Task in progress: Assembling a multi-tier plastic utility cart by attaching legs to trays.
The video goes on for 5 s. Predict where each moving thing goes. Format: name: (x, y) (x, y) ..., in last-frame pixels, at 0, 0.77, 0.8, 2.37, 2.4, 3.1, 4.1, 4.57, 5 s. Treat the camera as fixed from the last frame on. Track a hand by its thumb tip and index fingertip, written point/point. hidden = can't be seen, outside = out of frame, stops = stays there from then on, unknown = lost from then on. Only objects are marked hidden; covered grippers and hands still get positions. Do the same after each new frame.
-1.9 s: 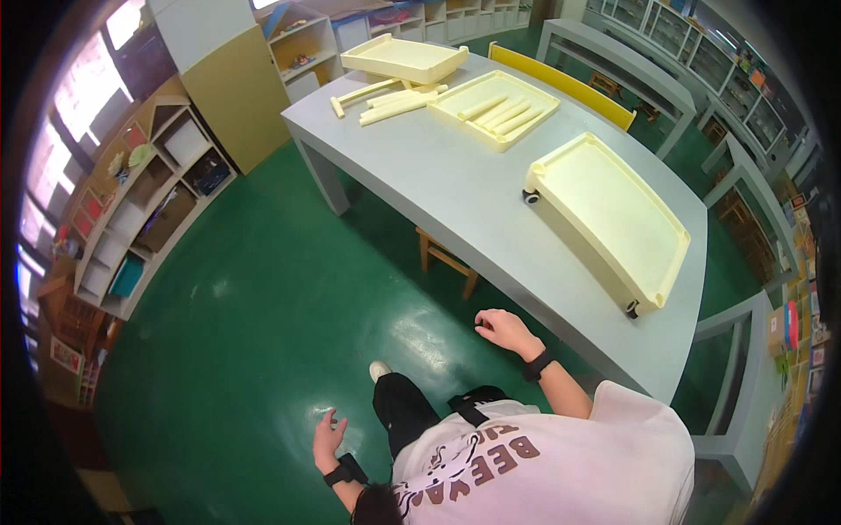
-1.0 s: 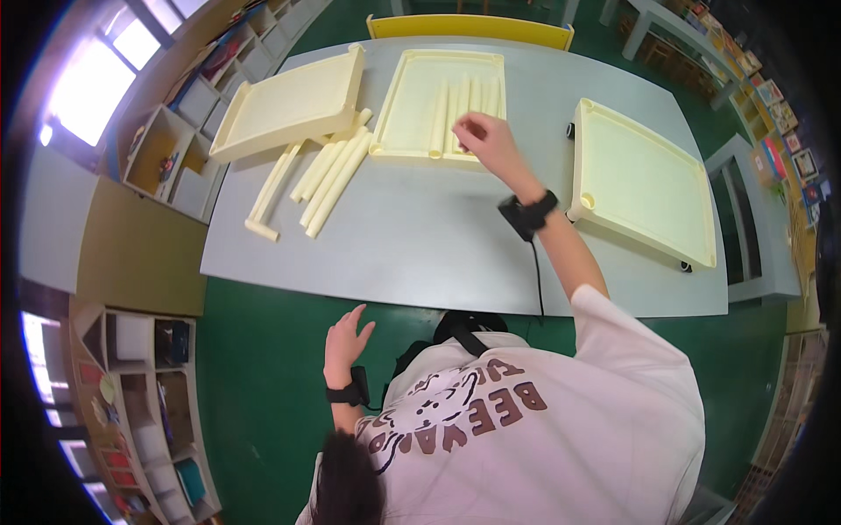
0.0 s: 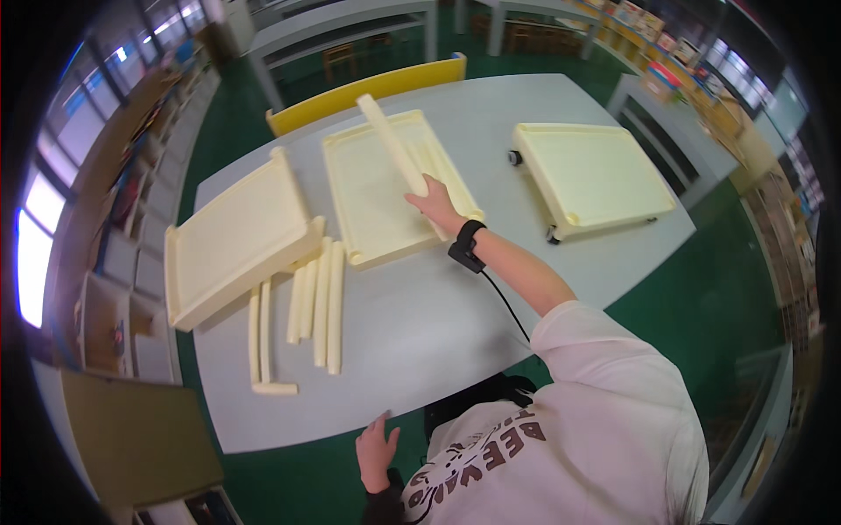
cream plastic tray with caster wheels: (591, 177) (591, 177) (591, 177) (596, 193) (597, 194) (589, 201) (583, 194) (590, 186) (571, 195)
cream plastic tube leg: (402, 160) (627, 154) (627, 155) (603, 205) (603, 204) (658, 203) (645, 192) (631, 195) (584, 206)
left hand: (396, 427)/(384, 411) (519, 304)/(515, 281) (525, 298)/(522, 274) (556, 261)/(563, 235) (557, 261)/(563, 235) (559, 263)/(563, 245) (557, 260)/(562, 240) (549, 260)/(550, 239) (518, 266)/(519, 246)
right hand: (411, 191)/(420, 177) (601, 159)/(608, 154) (601, 158)/(607, 154) (587, 231)/(586, 221) (588, 230)/(587, 220) (638, 182)/(649, 190) (630, 172)/(635, 174) (615, 182)/(613, 174) (602, 246)/(591, 222)

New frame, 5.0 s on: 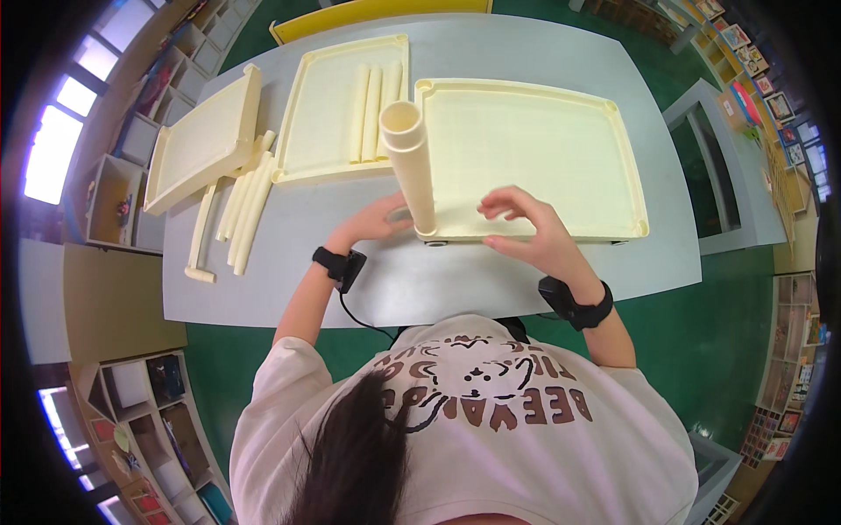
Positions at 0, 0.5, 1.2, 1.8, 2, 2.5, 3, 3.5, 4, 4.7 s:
cream plastic tube leg: (414, 177) (414, 177) (414, 177) (414, 177) (414, 177) (414, 177) (414, 177) (391, 177) (382, 182) (372, 179)
cream plastic tube leg: (359, 113) (359, 113) (353, 98) (281, 25) (306, 8) (639, 241) (710, 244) (701, 227) (704, 223) (699, 211)
left hand: (414, 221)/(428, 199) (351, 146)/(346, 136) (356, 142)/(348, 142) (263, 152)/(268, 139) (236, 212)/(240, 179) (482, 305)/(478, 257) (322, 193)/(271, 178) (399, 170)/(391, 158) (384, 176)/(371, 166) (372, 165)/(363, 163)
right hand: (490, 238)/(487, 201) (579, 277)/(582, 262) (587, 295)/(594, 278) (592, 230)/(602, 211) (554, 225)/(567, 236) (527, 252)/(521, 241) (711, 217)/(713, 229) (700, 201)/(703, 212) (702, 197)/(706, 207) (695, 187)/(700, 197)

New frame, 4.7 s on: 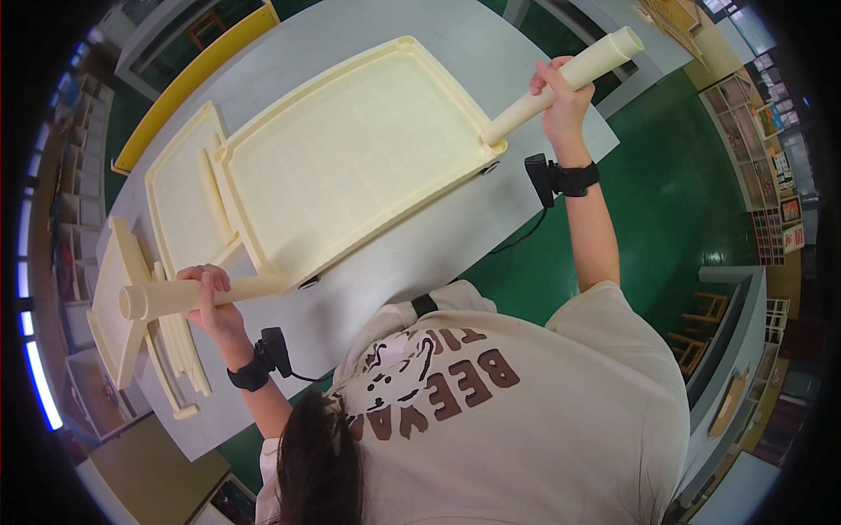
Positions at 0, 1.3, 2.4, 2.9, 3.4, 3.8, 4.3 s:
cream plastic tray with caster wheels: (355, 156) (358, 153) (358, 152) (365, 143) stops
cream plastic tube leg: (559, 85) (535, 71) (538, 84) (537, 78) stops
left hand: (206, 271)/(201, 273) (211, 273)/(203, 280) (212, 276)/(205, 282) (211, 278)/(205, 282) (212, 279)/(206, 284) (211, 281)/(206, 286) (208, 285)/(205, 291)
right hand: (539, 63)/(552, 69) (517, 67)/(528, 67) (517, 83)/(529, 82) (509, 84)/(521, 83) (517, 85)/(530, 81) (515, 94)/(529, 88) (506, 90)/(519, 92)

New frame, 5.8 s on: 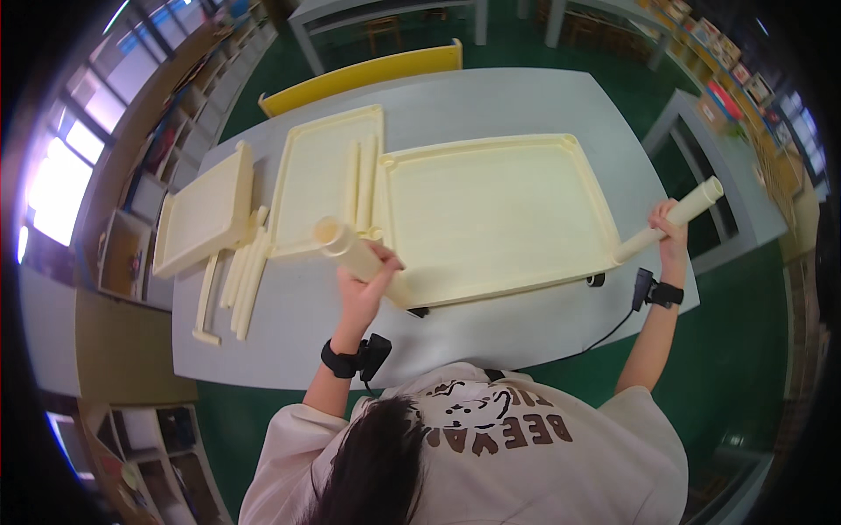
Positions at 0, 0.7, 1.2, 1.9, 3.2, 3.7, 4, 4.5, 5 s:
cream plastic tray with caster wheels: (493, 217) (473, 216) (473, 216) (473, 216) (498, 217) (511, 196) stops
cream plastic tube leg: (365, 265) (382, 255) (382, 255) (382, 255) (498, 312) (598, 274) (635, 182) stops
cream plastic tube leg: (352, 181) (352, 181) (355, 182) (329, 102) (590, 270) (738, 286) (687, 300) (524, 275) (580, 280)
left hand: (385, 259)/(375, 248) (364, 215)/(357, 206) (364, 213)/(352, 214) (344, 194)/(337, 182) (497, 347)/(488, 334) (568, 314)/(575, 277) (475, 277)/(485, 246) (453, 266)/(450, 255) (463, 274)/(478, 254)
right hand: (655, 215)/(664, 212) (652, 253)/(668, 237) (583, 285)/(581, 268) (507, 216)/(519, 146) (566, 246)/(577, 220) (719, 279)/(751, 277) (690, 363)/(744, 342) (504, 272)/(521, 244) (556, 277)/(574, 255)

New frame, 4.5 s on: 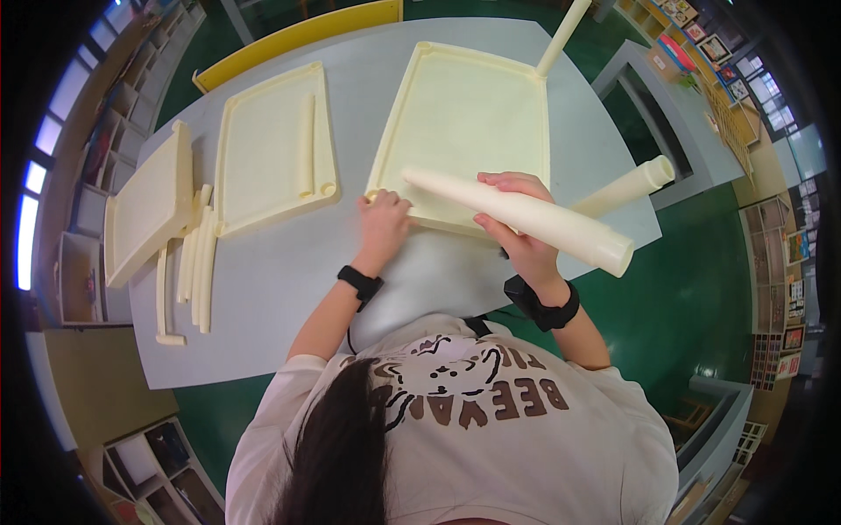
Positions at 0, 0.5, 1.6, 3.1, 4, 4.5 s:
cream plastic tray with caster wheels: (467, 134) (467, 137) (463, 152) (473, 175) (466, 170) (474, 162)
cream plastic tube leg: (519, 213) (567, 216) (641, 246) (646, 223) (650, 204) (650, 194)
left hand: (412, 217)/(408, 206) (425, 224)/(438, 201) (458, 218)/(452, 202) (440, 231)/(439, 219) (453, 238)/(453, 224) (401, 226)/(404, 203)
right hand: (478, 214)/(495, 185) (531, 216)/(548, 193) (617, 239)/(627, 228) (622, 208)/(629, 212) (623, 195)/(628, 193) (638, 180)/(642, 181)

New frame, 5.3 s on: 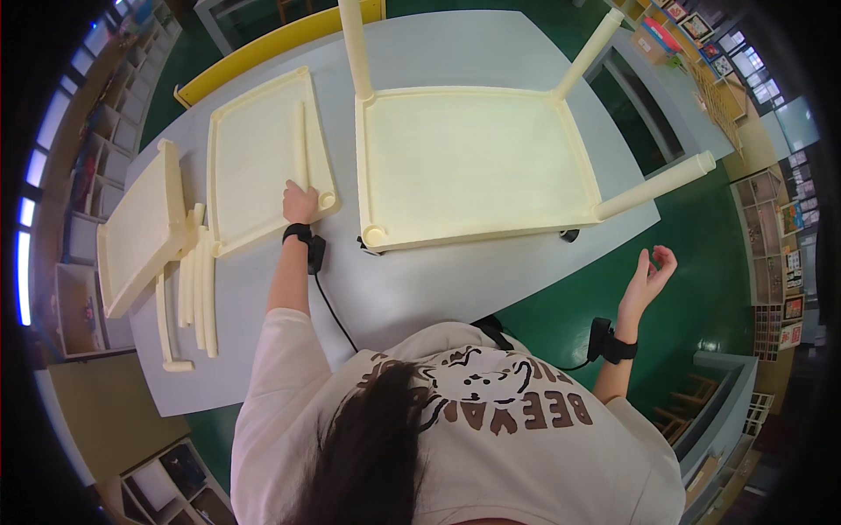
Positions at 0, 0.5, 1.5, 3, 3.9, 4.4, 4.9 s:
cream plastic tray with caster wheels: (473, 164) (473, 164) (457, 146) (459, 162) (469, 171) (475, 155) (474, 159)
cream plastic tube leg: (300, 148) (328, 115) (452, 183) (412, 187) (416, 192) (385, 184) (406, 181)
left hand: (315, 182)/(294, 182) (320, 196)/(303, 178) (380, 240)/(369, 207) (378, 246)/(368, 202) (390, 247)/(377, 203) stops
right hand: (647, 247)/(659, 243) (573, 183)/(590, 156) (508, 139)/(520, 142) (420, 163)/(445, 159) (418, 167)/(439, 161) (370, 162)/(389, 154) (409, 162)/(419, 154)

